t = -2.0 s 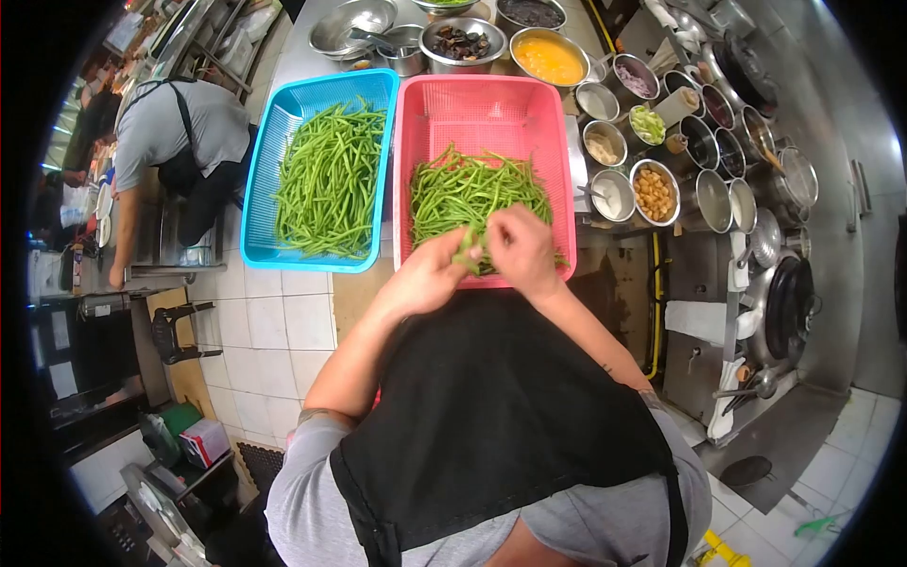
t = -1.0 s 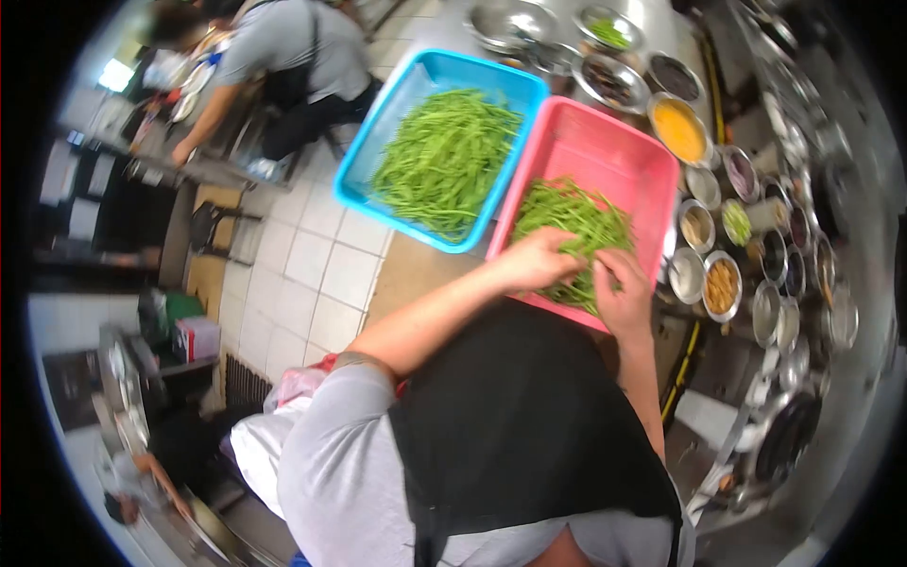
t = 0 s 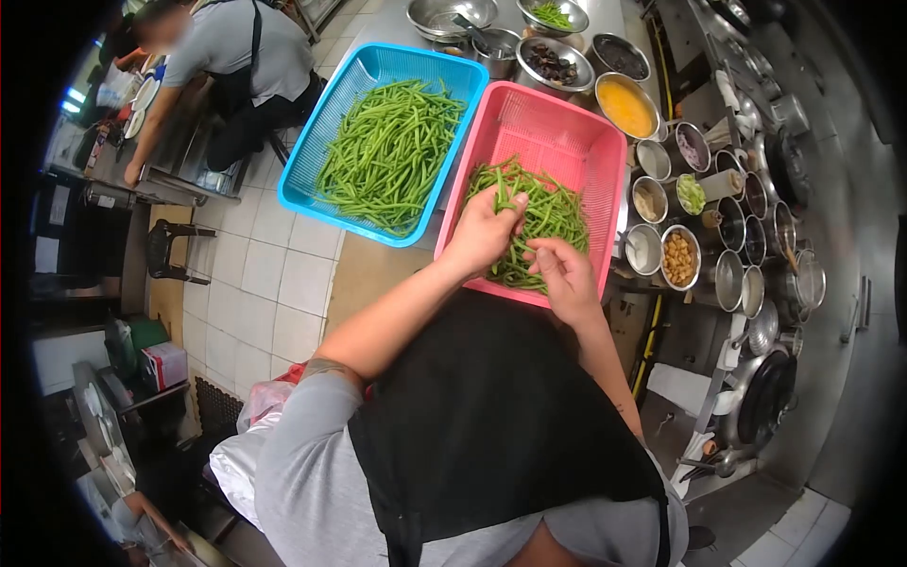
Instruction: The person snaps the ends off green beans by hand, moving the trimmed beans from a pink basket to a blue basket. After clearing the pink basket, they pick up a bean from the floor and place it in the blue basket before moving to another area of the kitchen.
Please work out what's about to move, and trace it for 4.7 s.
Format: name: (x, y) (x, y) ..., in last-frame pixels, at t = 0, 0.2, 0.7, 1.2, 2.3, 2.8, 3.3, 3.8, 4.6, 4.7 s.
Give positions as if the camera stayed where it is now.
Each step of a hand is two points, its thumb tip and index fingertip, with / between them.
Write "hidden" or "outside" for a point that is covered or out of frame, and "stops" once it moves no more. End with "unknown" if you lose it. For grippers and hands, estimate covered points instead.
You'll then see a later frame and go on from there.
handful of green beans: (503, 198) (507, 205) (482, 191) hidden hidden hidden hidden hidden hidden hidden
left hand: (525, 195)/(520, 209) (531, 203)/(523, 206) (503, 192)/(501, 187) (365, 150)/(318, 151) (510, 223)/(508, 206) (520, 192)/(512, 177) (526, 257)/(532, 235) (512, 260)/(526, 234) (523, 202)/(523, 208) (515, 197)/(526, 208)
right hand: (537, 252)/(531, 247) (533, 256)/(526, 261) (530, 245)/(531, 253) (530, 163)/(539, 146) (506, 284)/(518, 237) (521, 253)/(528, 223) (544, 263)/(550, 242) (555, 259)/(555, 253) (536, 259)/(537, 250) (534, 261)/(536, 252)

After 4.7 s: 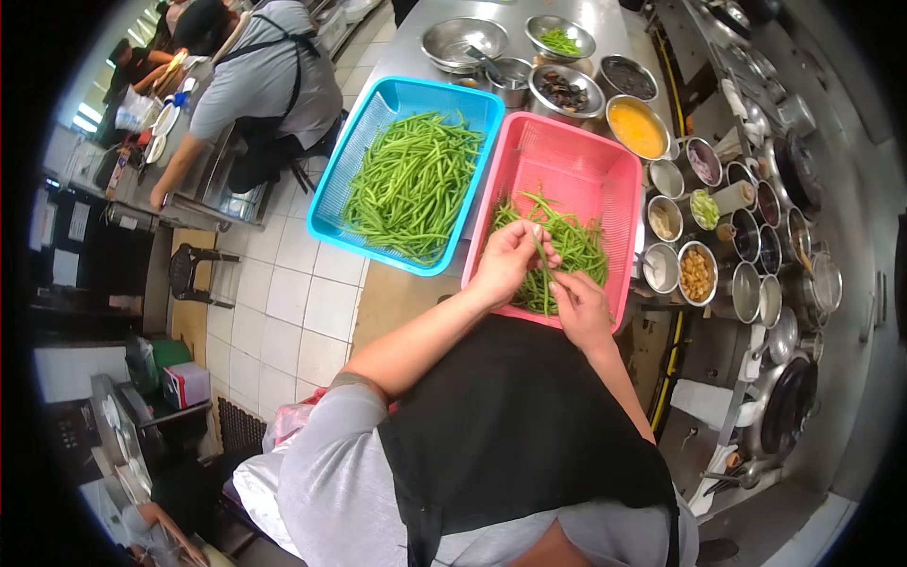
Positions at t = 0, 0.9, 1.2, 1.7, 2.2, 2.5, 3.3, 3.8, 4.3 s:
a few green beans: (543, 262) (557, 275) (551, 281) (553, 289) (524, 243) (508, 218) (635, 331) (706, 445) (543, 491)
left hand: (536, 227)/(546, 237) (542, 227)/(552, 250) (543, 285)/(553, 275) (548, 274)/(546, 268) (536, 234)/(546, 225) (522, 213)/(516, 231) (647, 299)/(650, 302) (700, 425)/(706, 409) unknown
right hand: (555, 286)/(557, 277) (583, 271)/(585, 265) (560, 285)/(562, 275) (562, 281)/(562, 284) (574, 295)/(570, 302) (548, 277)/(553, 274) (624, 362)/(629, 355) (697, 472)/(700, 469) unknown

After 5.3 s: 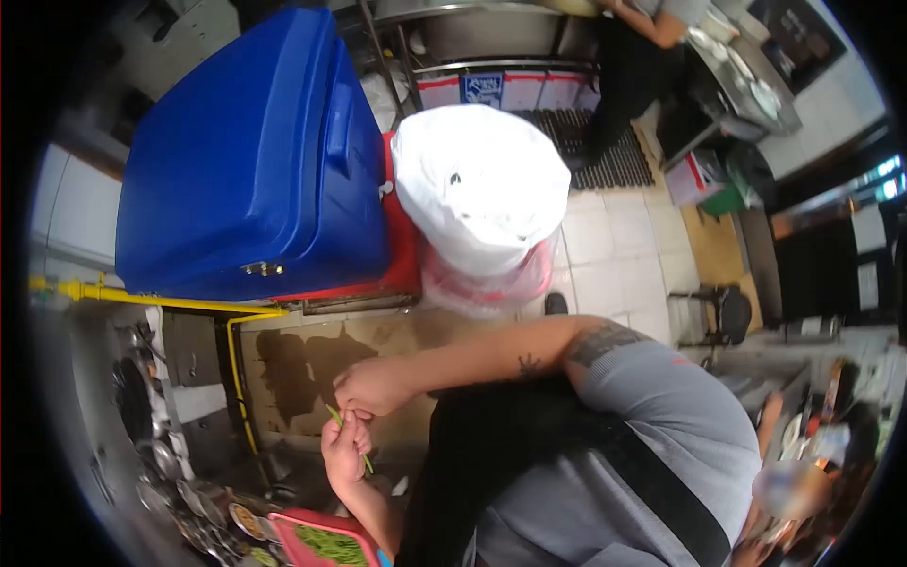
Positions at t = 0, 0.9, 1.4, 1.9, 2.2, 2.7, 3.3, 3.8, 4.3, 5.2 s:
a few green beans: (350, 438) (415, 166) (243, 76) (224, 104) (222, 108) (242, 77) (569, 305) (640, 428) (523, 447) outside
left hand: (348, 410)/(362, 416) (420, 155)/(424, 166) (251, 64)/(232, 88) (234, 90)/(212, 118) (233, 93)/(207, 122) (250, 65)/(236, 89) (561, 291)/(562, 293) (633, 420)/(631, 417) (519, 440)/(526, 436) outside
right hand: (359, 413)/(355, 410) (434, 155)/(429, 153) (477, 74)/(474, 80) (471, 49)/(470, 56) (484, 50)/(484, 59) (514, 77)/(511, 81) (590, 209)/(589, 214) (554, 302)/(553, 304) (458, 341)/(459, 339) (304, 504)/(307, 502)

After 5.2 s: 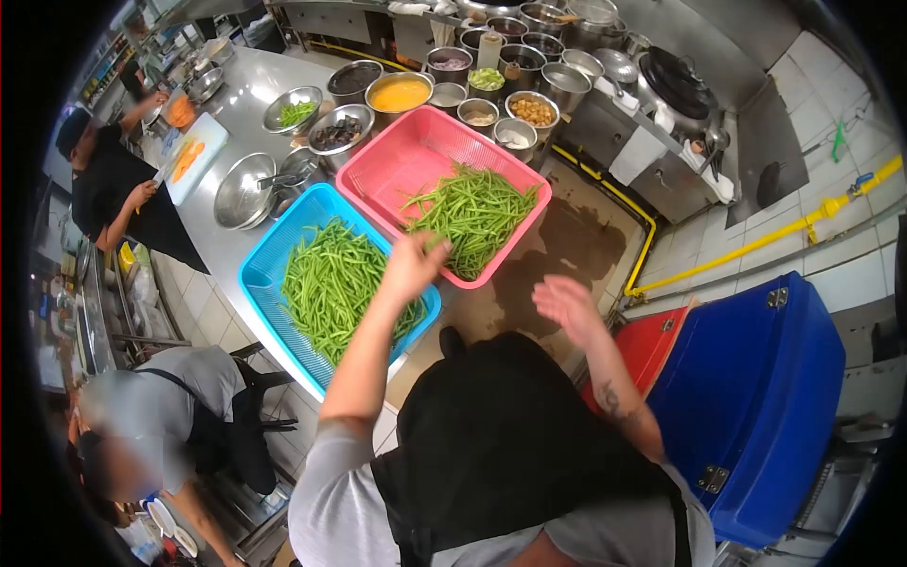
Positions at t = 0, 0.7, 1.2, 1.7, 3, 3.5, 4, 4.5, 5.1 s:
a few green beans: (429, 245) (440, 173) (567, 277) (559, 418) outside outside outside outside outside
left hand: (449, 250)/(445, 250) (464, 172)/(456, 181) (568, 241)/(570, 256) (578, 391)/(573, 395) outside outside outside outside outside
right hand: (555, 287)/(548, 278) (591, 260)/(582, 252) (567, 321)/(565, 312) (533, 461)/(523, 454) outside outside outside outside outside

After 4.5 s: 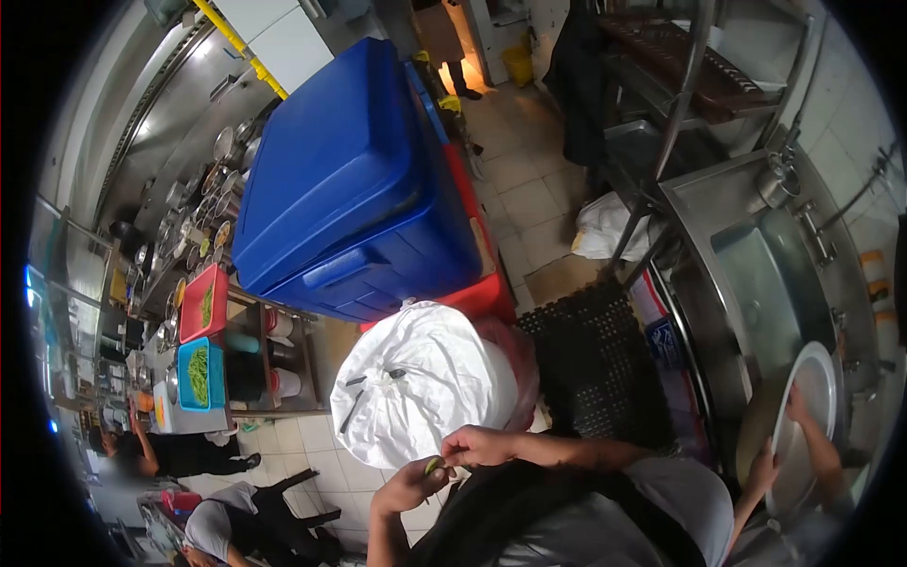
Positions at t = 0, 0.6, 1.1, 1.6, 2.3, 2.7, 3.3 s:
a few green beans: (434, 465) (320, 485) (295, 473) (234, 450) (201, 373) (181, 332) (184, 310)
left hand: (444, 472)/(452, 476) (305, 461)/(318, 471) (274, 458)/(284, 459) (218, 437)/(225, 436) (202, 363)/(205, 374) (184, 326)/(187, 329) (186, 305)/(187, 306)
right hand: (446, 465)/(448, 465) (362, 501)/(357, 498) (318, 485)/(321, 491) (249, 458)/(255, 468) (295, 345)/(295, 348) (209, 289)/(213, 298) (215, 278)/(218, 282)

